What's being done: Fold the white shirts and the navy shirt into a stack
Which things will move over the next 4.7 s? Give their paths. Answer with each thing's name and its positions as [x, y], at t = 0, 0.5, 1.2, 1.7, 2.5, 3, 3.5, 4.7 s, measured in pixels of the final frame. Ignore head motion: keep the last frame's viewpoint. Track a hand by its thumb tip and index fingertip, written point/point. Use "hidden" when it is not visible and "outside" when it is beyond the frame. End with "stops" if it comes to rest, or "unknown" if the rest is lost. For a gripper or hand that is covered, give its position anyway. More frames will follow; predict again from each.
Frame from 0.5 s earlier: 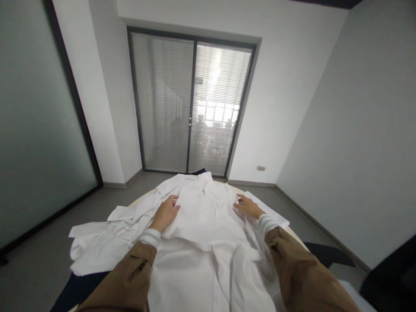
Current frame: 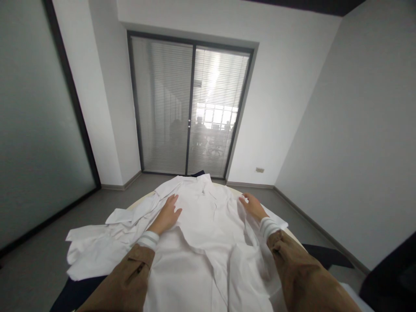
white long-sleeved shirt: [208, 243] [212, 248] [217, 250] [218, 251] [219, 250] [222, 253] [222, 255] [224, 270]
left hand: [179, 208]/[180, 197] [200, 253]/[205, 230] [233, 279]/[234, 265] [235, 290]/[240, 255] [229, 254]/[214, 263] [215, 249]/[218, 244] [215, 280]/[221, 269] [199, 278]/[203, 261]

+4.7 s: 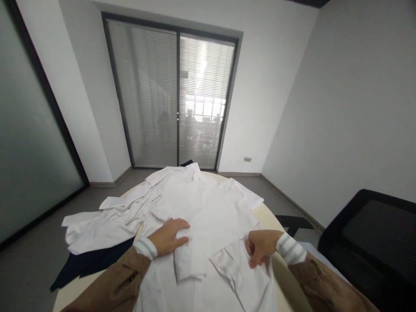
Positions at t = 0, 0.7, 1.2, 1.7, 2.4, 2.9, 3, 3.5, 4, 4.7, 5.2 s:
white long-sleeved shirt: [207, 232] [207, 233] [206, 230] [205, 227] [203, 222] [203, 221] [203, 222] [207, 229] [208, 236] [210, 239] [207, 237]
left hand: [186, 239]/[190, 228] [180, 220]/[170, 243] [163, 212]/[164, 206] [161, 209]/[163, 200] [163, 212]/[168, 202] [170, 204]/[169, 192] [170, 208]/[168, 196] [168, 213]/[169, 204] [174, 229]/[173, 226] [175, 229]/[164, 237] [173, 231]/[163, 237]
right hand: [253, 269]/[257, 265] [249, 231]/[260, 237] [244, 205]/[247, 201] [246, 197]/[247, 193] [232, 186]/[228, 180] [230, 184]/[233, 171] [230, 188]/[234, 175] [256, 222]/[265, 224] [254, 222]/[258, 222] [279, 265]/[285, 263] [238, 218]/[238, 215]

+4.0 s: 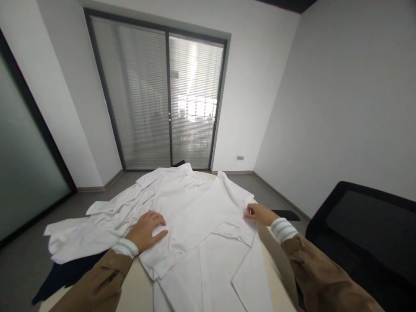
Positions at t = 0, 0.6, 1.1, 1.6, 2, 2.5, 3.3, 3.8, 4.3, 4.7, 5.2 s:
white long-sleeved shirt: [200, 234] [202, 237] [198, 235] [196, 233] [196, 231] [198, 228] [199, 224] [196, 219] [196, 215] stops
left hand: [166, 230]/[165, 227] [166, 230]/[155, 239] [164, 232]/[155, 238] [165, 233]/[159, 248] [158, 269]/[135, 291] [163, 200]/[162, 195] [180, 218]/[179, 220] [179, 216]/[178, 219] [181, 221]/[181, 221] [182, 218]/[185, 214] [182, 218]/[188, 215]
right hand: [244, 217]/[248, 217] [267, 256]/[273, 254] [229, 215]/[229, 212] [190, 227]/[187, 219] [195, 220]/[192, 220] [191, 236]/[186, 220] [198, 215]/[195, 209] [228, 181]/[230, 183] [227, 178]/[230, 179] [229, 179]/[230, 176] [225, 179]/[226, 175]

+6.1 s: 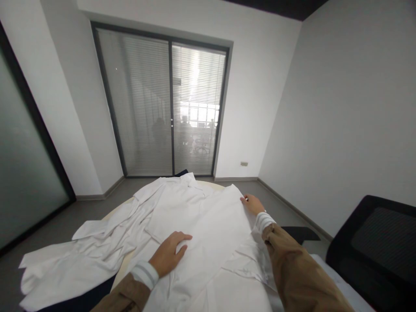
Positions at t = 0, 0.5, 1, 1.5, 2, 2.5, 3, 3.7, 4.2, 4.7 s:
left hand: [185, 245]/[191, 239] [185, 246]/[192, 239] [187, 253]/[195, 240] [189, 271]/[194, 241] [160, 218]/[161, 209] [178, 213]/[184, 203] [183, 236]/[183, 221] [187, 247]/[192, 230] [191, 256]/[193, 241] [194, 262]/[191, 255]
right hand: [242, 199]/[243, 200] [244, 201]/[247, 205] [230, 209]/[231, 201] [199, 232]/[200, 218] [179, 253]/[181, 230] [177, 272]/[174, 241] [195, 216]/[195, 213] [189, 191]/[187, 192] [192, 191]/[191, 189] [194, 196]/[200, 188]

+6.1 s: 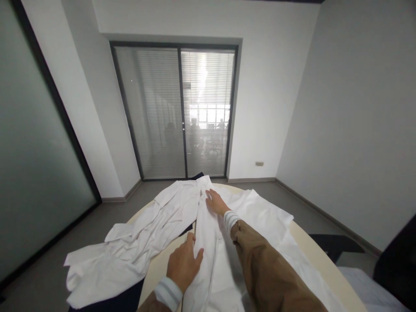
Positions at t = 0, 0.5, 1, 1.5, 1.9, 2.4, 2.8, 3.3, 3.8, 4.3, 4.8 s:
white long-sleeved shirt: [229, 244] [234, 249] [227, 239] [230, 246] [240, 267] [249, 275] [251, 270] [249, 264] [245, 263] [240, 260] [242, 264]
left hand: [198, 250]/[195, 243] [197, 247]/[194, 239] [195, 245]/[194, 247] [195, 247]/[193, 248] [207, 274]/[195, 280] outside outside outside outside outside/[241, 285] [237, 290]/[233, 259]
right hand: [208, 200]/[206, 191] [215, 198]/[214, 195] [204, 189]/[203, 186] [206, 204]/[208, 203] [217, 247]/[215, 233] [220, 244]/[216, 240] [230, 236]/[225, 229] [230, 237]/[227, 230] [210, 252]/[208, 231] [274, 221]/[277, 216] [278, 222]/[280, 221]

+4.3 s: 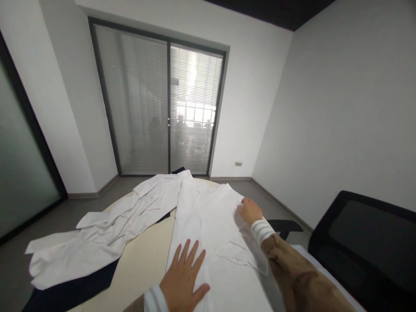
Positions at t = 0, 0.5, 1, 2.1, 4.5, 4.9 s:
white long-sleeved shirt: [211, 239] [212, 242] [205, 239] [205, 246] [201, 239] [200, 236]
left hand: [207, 290]/[207, 253] [203, 256]/[203, 235] unknown
right hand: [240, 206]/[243, 203] [243, 206]/[244, 206] [211, 209]/[208, 205] [212, 247]/[205, 225] [203, 227]/[199, 215] [211, 211]/[208, 207]

